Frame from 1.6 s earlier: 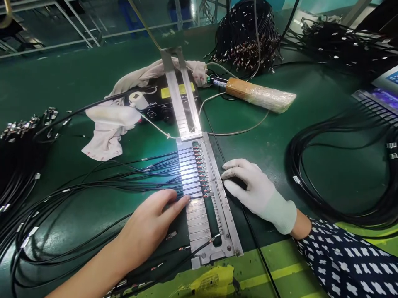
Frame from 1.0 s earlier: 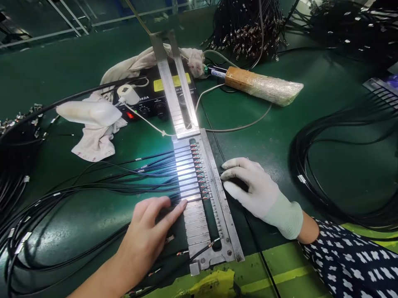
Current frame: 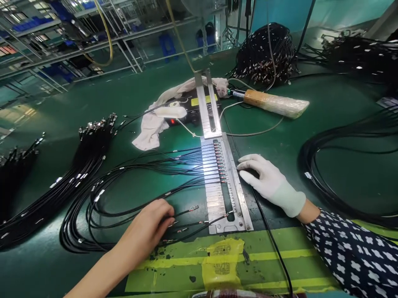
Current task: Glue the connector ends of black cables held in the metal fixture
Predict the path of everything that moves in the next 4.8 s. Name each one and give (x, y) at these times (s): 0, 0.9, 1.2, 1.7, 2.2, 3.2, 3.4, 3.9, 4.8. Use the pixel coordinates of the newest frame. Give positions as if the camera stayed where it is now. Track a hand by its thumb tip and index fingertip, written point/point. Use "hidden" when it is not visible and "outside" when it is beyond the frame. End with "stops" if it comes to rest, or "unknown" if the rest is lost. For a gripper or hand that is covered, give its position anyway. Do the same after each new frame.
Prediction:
black cable with connectors: (178, 214) (212, 183) (213, 181) (210, 185) hidden hidden hidden hidden hidden
black cable with connectors: hidden hidden hidden hidden (164, 227) (214, 199) (213, 199) (195, 202) (207, 195)
left hand: (172, 218)/(173, 220) (201, 189)/(212, 185) (205, 190)/(213, 184) (196, 195)/(211, 186) (164, 218)/(169, 214) (212, 200)/(214, 207) (211, 203)/(214, 202) (177, 213)/(180, 208) (200, 198)/(204, 199)
right hand: (242, 173)/(239, 173) (244, 177)/(241, 176) (244, 176)/(240, 176) (243, 175)/(240, 176) (247, 183)/(244, 183) (246, 181)/(244, 182) (242, 187)/(238, 184) (230, 195)/(235, 205) (246, 173)/(236, 177)

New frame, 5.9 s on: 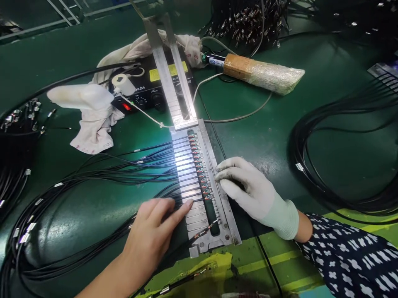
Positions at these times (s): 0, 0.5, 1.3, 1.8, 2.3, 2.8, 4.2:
black cable with connectors: (198, 236) (198, 236) (179, 227) (187, 207) (191, 207) hidden hidden
black cable with connectors: hidden hidden (185, 238) (185, 238) (185, 238) (182, 239) (194, 211)
left hand: (172, 215)/(190, 202) (188, 213)/(201, 201) (164, 247)/(172, 240) (161, 227)/(178, 210) (163, 224)/(188, 209) (175, 252)/(179, 244) (174, 236)/(196, 215)
right hand: (223, 181)/(216, 184) (228, 189)/(222, 194) (231, 196)/(224, 200) (230, 194)/(223, 197) (230, 193)/(224, 197) (230, 198)/(224, 203) (228, 191)/(224, 199)

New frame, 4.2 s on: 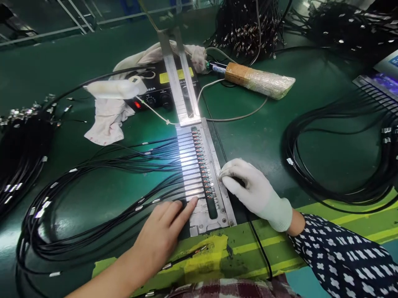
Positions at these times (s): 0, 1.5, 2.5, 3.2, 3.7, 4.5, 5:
black cable with connectors: (180, 259) (159, 267) (194, 208) (196, 200) (195, 201) hidden hidden
black cable with connectors: (162, 291) (162, 291) hidden hidden hidden (161, 296) (173, 259)
left hand: (176, 218)/(196, 200) (136, 288)/(137, 284) (171, 219)/(193, 208) (177, 218)/(196, 205) (172, 218)/(192, 206) outside unknown
right hand: (226, 178)/(222, 185) (230, 189)/(225, 194) (229, 187)/(224, 191) (230, 185)/(225, 190) (230, 185)/(225, 190) (230, 187)/(226, 192) (229, 188)/(225, 194)

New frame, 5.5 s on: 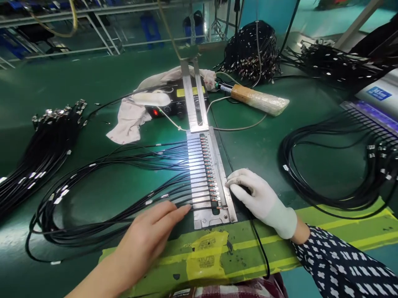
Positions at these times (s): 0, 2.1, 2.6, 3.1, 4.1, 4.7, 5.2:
glue syringe with hose: (226, 89) outside (352, 151) outside (245, 155) (257, 139) (251, 148)
tape-wrapped cardboard sleeve: (260, 100) (314, 157) (255, 144) (223, 138) (240, 104) stops
left hand: (168, 222)/(187, 211) (252, 204)/(249, 151) unknown
right hand: (232, 185)/(228, 190) (322, 180)/(298, 143) outside/(369, 122) outside/(360, 119) (226, 142)/(220, 150) (218, 140)/(216, 131) (212, 147)/(210, 136)

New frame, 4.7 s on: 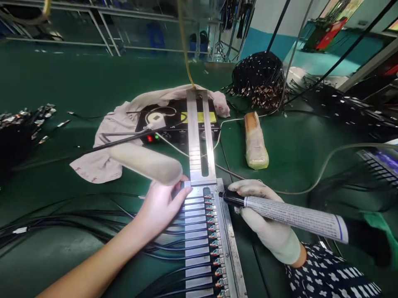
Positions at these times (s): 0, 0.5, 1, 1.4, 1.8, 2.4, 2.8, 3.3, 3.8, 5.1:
glue syringe with hose: (302, 219) (292, 230) (289, 225) (292, 225) (293, 225) (289, 221) (292, 224) (292, 226) (298, 236) (296, 231)
right hand: (241, 207)/(241, 197) (230, 216)/(232, 203) (229, 212)/(230, 200) (232, 215)/(233, 202) (233, 213)/(232, 202) (231, 210)/(232, 200) (233, 213)/(233, 203) (233, 213)/(233, 202) (238, 219)/(238, 211) (237, 218)/(235, 208)

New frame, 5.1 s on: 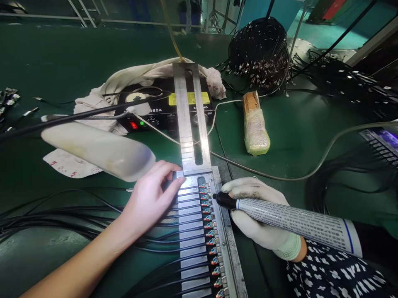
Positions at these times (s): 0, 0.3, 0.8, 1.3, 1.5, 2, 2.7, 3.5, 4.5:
glue syringe with hose: (300, 222) (297, 220) (301, 223) (328, 251) (314, 245) (307, 239) (303, 236) (308, 238) (312, 256)
right hand: (233, 208)/(231, 199) (232, 205)/(230, 196) (233, 209)/(231, 200) (247, 220)/(247, 207) (237, 223)/(235, 211) (235, 219)/(232, 208) (234, 215)/(232, 206) (238, 219)/(233, 210) (237, 225)/(234, 216)

